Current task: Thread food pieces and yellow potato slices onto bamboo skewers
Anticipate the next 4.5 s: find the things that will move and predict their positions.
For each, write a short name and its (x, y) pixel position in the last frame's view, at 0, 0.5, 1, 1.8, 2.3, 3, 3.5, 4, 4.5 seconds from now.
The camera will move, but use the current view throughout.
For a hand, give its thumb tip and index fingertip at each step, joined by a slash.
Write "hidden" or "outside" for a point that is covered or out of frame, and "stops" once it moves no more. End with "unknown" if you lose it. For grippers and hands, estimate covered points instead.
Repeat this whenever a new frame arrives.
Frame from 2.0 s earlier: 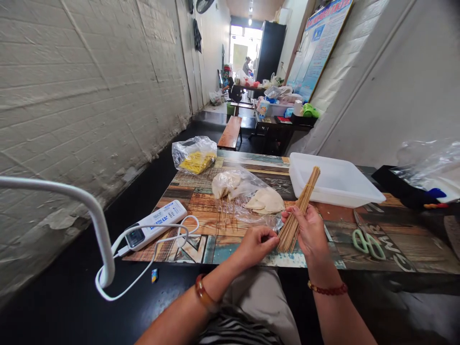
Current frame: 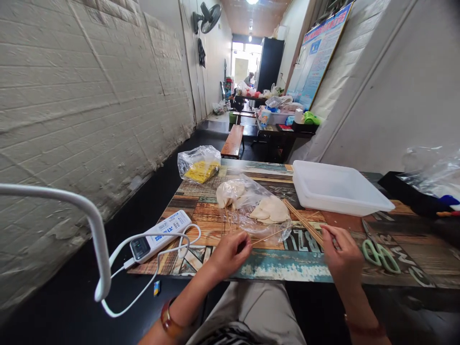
single bamboo skewer: (263, 239) (276, 236) (304, 263) (303, 261) (293, 255) (280, 246) (279, 245) stops
pale half-round food slice: hidden hidden (276, 206) (268, 205) (259, 200) (258, 199) (259, 198) (262, 198) (263, 200)
left hand: (251, 244)/(247, 253) (268, 221)/(266, 228) (273, 205)/(274, 206) (270, 206)/(268, 201) (261, 199)/(261, 191) (260, 199)/(260, 190) (261, 201)/(261, 190) (264, 204)/(265, 193) (265, 205)/(265, 196)
right hand: (322, 233)/(317, 225) (288, 250)/(280, 242) (298, 234)/(292, 232) (297, 236)/(292, 233) unknown

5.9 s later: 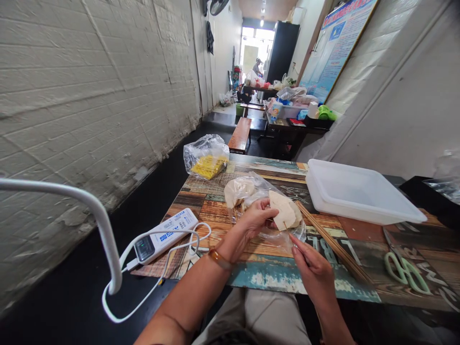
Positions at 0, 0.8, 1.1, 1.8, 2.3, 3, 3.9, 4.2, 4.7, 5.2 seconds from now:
single bamboo skewer: (298, 251) (295, 248) (294, 248) (291, 250) (288, 248) (287, 247) stops
left hand: (284, 213)/(285, 206) (286, 213)/(286, 204) (279, 202)/(280, 205) (280, 203)/(277, 207) (278, 202)/(275, 205) (278, 203)/(273, 203) (280, 205)/(274, 202) (280, 205)/(274, 203) (281, 206)/(274, 205) (275, 200)/(274, 202)
right hand: (294, 248)/(288, 237) (291, 244)/(288, 233) (290, 245)/(286, 235) (287, 239)/(289, 236) (284, 234)/(286, 236) (285, 238)/(286, 239) (283, 235)/(281, 240) (282, 233)/(280, 238) (283, 231)/(281, 236) (284, 244)/(280, 249)

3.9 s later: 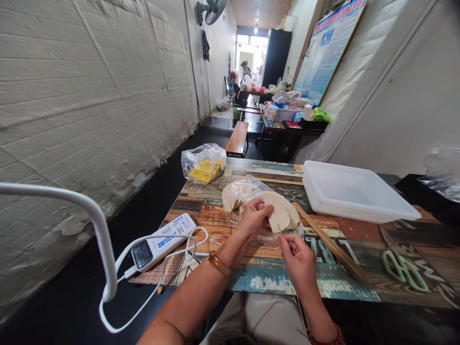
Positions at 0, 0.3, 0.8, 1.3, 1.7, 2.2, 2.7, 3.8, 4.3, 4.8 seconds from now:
left hand: (276, 207)/(271, 205) (276, 208)/(270, 206) (277, 209)/(271, 208) (271, 202)/(271, 205) (272, 203)/(270, 206) (265, 200)/(266, 202) (265, 202)/(268, 203) (266, 202)/(268, 204) (263, 196)/(271, 201) (262, 193)/(273, 201)
right hand: (280, 238)/(279, 242) (279, 235)/(278, 240) (280, 233)/(279, 238) (282, 247)/(278, 252) (281, 243)/(278, 247) (279, 246)/(277, 249) (279, 245)/(277, 248) (275, 238)/(272, 242) (275, 236)/(273, 239) (281, 253)/(276, 247)

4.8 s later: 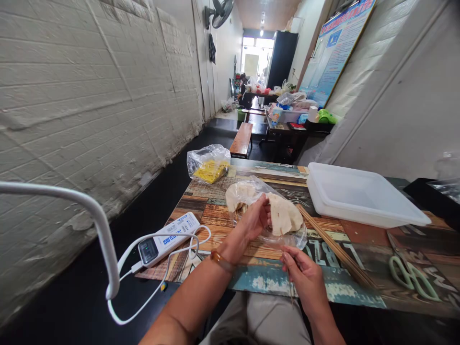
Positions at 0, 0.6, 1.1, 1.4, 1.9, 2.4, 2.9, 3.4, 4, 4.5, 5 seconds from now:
bundle of bamboo skewers: (333, 245) (333, 245) (333, 245) (333, 245) (333, 245) (333, 245) (333, 245) (333, 245) (327, 238) (335, 224) (339, 228)
single bamboo skewer: (285, 248) (299, 258) (300, 275) (280, 258) (279, 257) (267, 224) (248, 221) (252, 224) hidden hidden hidden
pale half-round food slice: (280, 215) (290, 220) (282, 234) (264, 228) (262, 229) (257, 203) (252, 200) hidden hidden hidden hidden
clear plastic bag of pale slices: (259, 203) (259, 203) (266, 210) (269, 211) (266, 210) (268, 207) (266, 208) (269, 208) (260, 205) stops
left hand: (266, 194)/(277, 201) (255, 203)/(253, 186) (246, 186)/(246, 191) (249, 186)/(247, 184) (248, 192)/(248, 196) (258, 180)/(258, 185) (261, 184)/(260, 188) (258, 194)/(262, 187) (326, 262)/(332, 256) (310, 234)/(315, 237) (314, 234)/(310, 237)
right hand: (284, 254)/(279, 248) (301, 262)/(295, 255) (298, 281)/(291, 274) (281, 263)/(275, 261) (279, 258)/(273, 257) (267, 221)/(262, 222) (257, 214)/(254, 210) (256, 217)/(253, 209) (329, 241)/(328, 231) (340, 245)/(340, 242) (332, 229)/(333, 227)

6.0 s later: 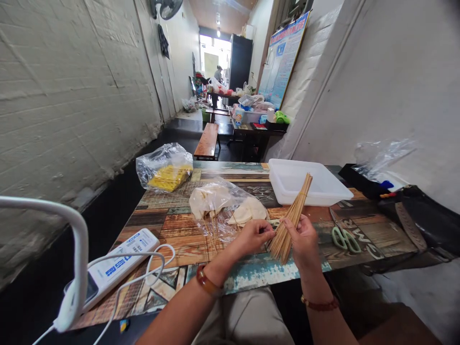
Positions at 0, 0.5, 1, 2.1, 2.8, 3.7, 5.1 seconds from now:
bundle of bamboo skewers: (293, 218) (303, 215) (299, 216) (302, 235) stops
single bamboo skewer: hidden (282, 227) (271, 194) (293, 265) (299, 259) (300, 263) (288, 269)
pale half-round food slice: hidden hidden hidden (260, 216) (259, 213) (270, 227) (254, 207)
left hand: (276, 234)/(271, 240) (268, 245)/(267, 248) (270, 220)/(266, 227) (259, 213)/(258, 210) (259, 212)/(251, 213) (270, 222)/(266, 218) (254, 207)/(249, 200)
right hand: (286, 219)/(290, 216) (299, 213)/(300, 214) (303, 230)/(303, 219) (288, 241)/(281, 234) (292, 235)/(285, 231) (291, 236)/(284, 231) (281, 257)/(274, 242)

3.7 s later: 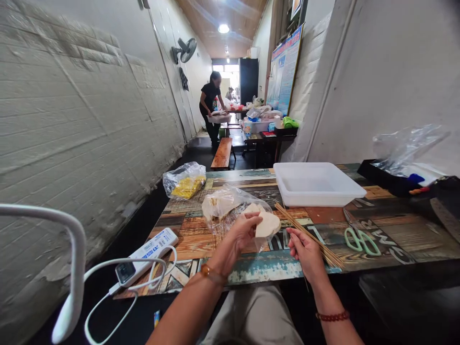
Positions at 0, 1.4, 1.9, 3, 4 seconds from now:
single bamboo skewer: (300, 261) (284, 263) (278, 260) (274, 257) (271, 250)
pale half-round food slice: (267, 224) (252, 207) stops
left hand: (266, 220)/(265, 217) (252, 206)/(249, 201) (251, 206)/(251, 200) (255, 207)/(251, 201) (257, 210)/(253, 203)
right hand: (290, 233)/(286, 230) (277, 252)/(273, 239) (272, 254)/(266, 241) (271, 252)/(267, 241) (269, 246)/(264, 235)

